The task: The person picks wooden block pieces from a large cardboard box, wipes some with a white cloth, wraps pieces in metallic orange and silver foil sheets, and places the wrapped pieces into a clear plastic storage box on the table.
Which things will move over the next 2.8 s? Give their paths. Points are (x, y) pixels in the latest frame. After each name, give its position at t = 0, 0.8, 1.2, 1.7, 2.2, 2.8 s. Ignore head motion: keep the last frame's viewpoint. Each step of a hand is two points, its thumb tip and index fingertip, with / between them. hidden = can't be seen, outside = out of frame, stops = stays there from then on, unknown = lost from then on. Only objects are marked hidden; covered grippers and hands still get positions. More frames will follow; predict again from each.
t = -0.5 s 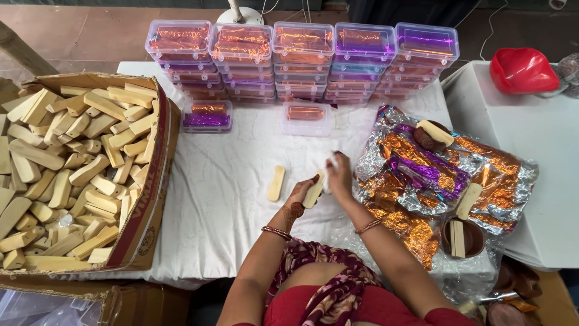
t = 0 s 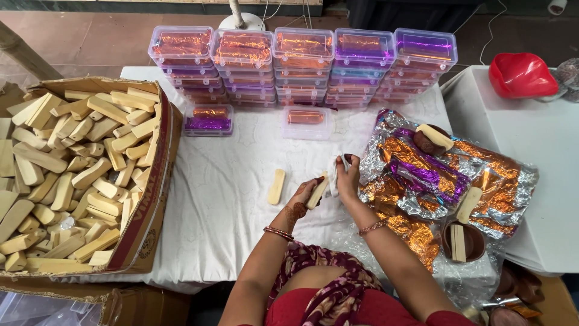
white cloth: (334, 179) (329, 190) (307, 177) (310, 170) (326, 162) (319, 172)
pale wooden block: (318, 192) (323, 178) (304, 162) stops
pale wooden block: (276, 187) (274, 192) (285, 192) (300, 192) (315, 191) (310, 190)
left hand: (316, 179)/(325, 178) (307, 180)/(299, 166) (294, 167)/(301, 162) (304, 168)/(319, 165) (315, 174)/(324, 168) (307, 168)/(315, 165)
right hand: (334, 161)/(338, 158) (325, 172)/(332, 160) (305, 179)/(306, 163) (304, 181)/(306, 162) (318, 169)/(324, 150) (316, 176)/(317, 165)

